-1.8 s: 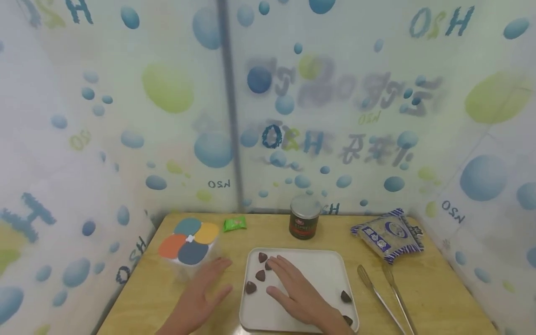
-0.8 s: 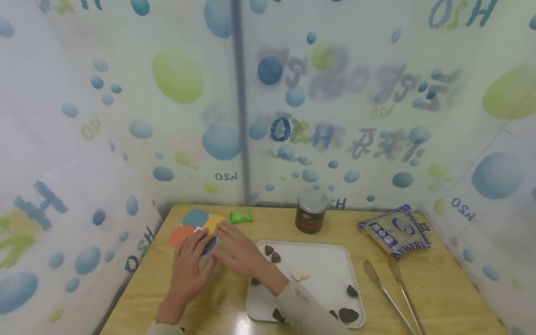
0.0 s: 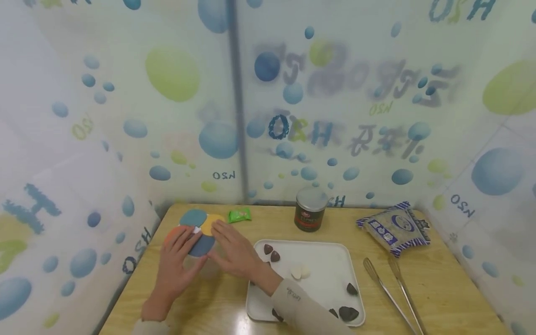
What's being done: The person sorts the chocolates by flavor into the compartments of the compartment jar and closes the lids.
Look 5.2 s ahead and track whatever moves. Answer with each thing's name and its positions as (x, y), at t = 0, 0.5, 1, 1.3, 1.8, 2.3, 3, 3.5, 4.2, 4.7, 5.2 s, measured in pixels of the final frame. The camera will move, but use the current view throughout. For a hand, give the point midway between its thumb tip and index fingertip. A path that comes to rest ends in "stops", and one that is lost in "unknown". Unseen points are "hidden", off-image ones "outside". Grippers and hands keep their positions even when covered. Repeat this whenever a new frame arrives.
dark blue jar lid: (202, 246) (205, 250) (204, 244) (202, 235) (202, 227) stops
left hand: (200, 245) (202, 250) (197, 246) (189, 237) (183, 231) stops
right hand: (205, 241) (207, 246) (208, 241) (208, 241) (209, 241) (210, 244) (288, 253) (346, 264) (393, 289) (394, 293) (387, 288)

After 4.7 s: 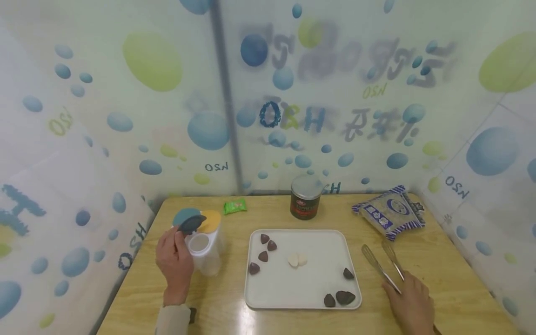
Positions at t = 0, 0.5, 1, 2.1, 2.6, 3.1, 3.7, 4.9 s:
metal tongs: (389, 274) (383, 270) (374, 267) (369, 283) (357, 274) (316, 252) (244, 241) (218, 247)
dark triangular chocolate: (348, 274) (348, 274) (348, 274) (348, 271) (334, 259) (294, 241) (220, 234) (195, 242)
right hand: (390, 277) (383, 274) (374, 275) (369, 292) (357, 281) (318, 258) (250, 246) (225, 251)

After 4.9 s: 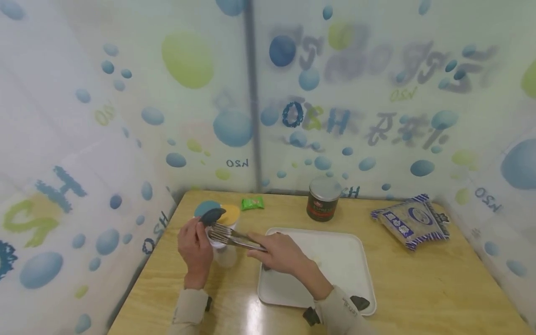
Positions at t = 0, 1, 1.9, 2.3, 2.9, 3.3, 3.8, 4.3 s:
metal tongs: (237, 240) (277, 255) (333, 273) (367, 286) (384, 304) (384, 308) (382, 311) (384, 305)
dark triangular chocolate: (356, 301) (356, 301) (356, 301) (356, 301) (356, 301) (356, 301) (350, 294) (358, 287)
right hand: (243, 245) (283, 271) (334, 286) (369, 300) (386, 316) (386, 319) (382, 324) (385, 318)

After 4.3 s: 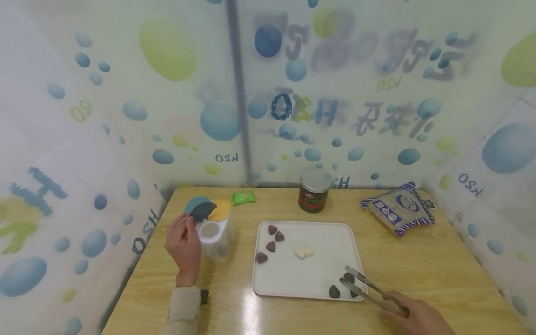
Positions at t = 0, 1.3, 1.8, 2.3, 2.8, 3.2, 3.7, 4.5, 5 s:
metal tongs: (374, 291) (383, 288) (382, 299) (379, 281) (362, 269) (344, 259) (320, 245) (256, 222) (233, 230)
dark triangular chocolate: (354, 293) (354, 293) (355, 288) (352, 265) (337, 255) (321, 247) (297, 233) (231, 214) (208, 223)
right hand: (376, 304) (387, 298) (385, 313) (379, 298) (365, 285) (346, 274) (323, 258) (262, 234) (241, 241)

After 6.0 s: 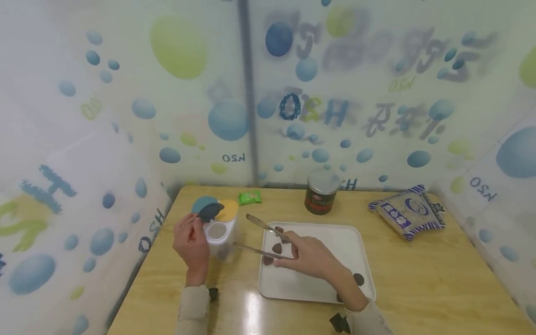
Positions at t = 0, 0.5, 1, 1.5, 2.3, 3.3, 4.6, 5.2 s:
metal tongs: (266, 240) (324, 255) (375, 280) (385, 295) (382, 291) (332, 253) (242, 232) (258, 238)
dark triangular chocolate: (358, 279) (358, 279) (358, 279) (358, 279) (359, 274) (311, 237) (219, 227) hidden
right hand: (273, 252) (327, 268) (375, 296) (387, 306) (382, 302) (334, 266) (250, 243) (267, 250)

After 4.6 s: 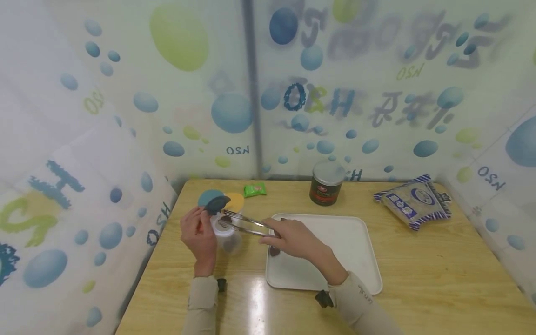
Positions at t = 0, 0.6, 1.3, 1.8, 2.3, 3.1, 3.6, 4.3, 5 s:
metal tongs: (249, 225) (265, 231) (326, 255) (371, 285) (383, 294) (380, 284) (364, 271) (320, 244) (248, 223)
dark triangular chocolate: (348, 286) (348, 286) (348, 286) (348, 286) (357, 282) (356, 270) (341, 254) (296, 230) (224, 217)
right hand: (257, 236) (274, 243) (328, 267) (373, 298) (387, 304) (382, 295) (367, 282) (324, 253) (257, 234)

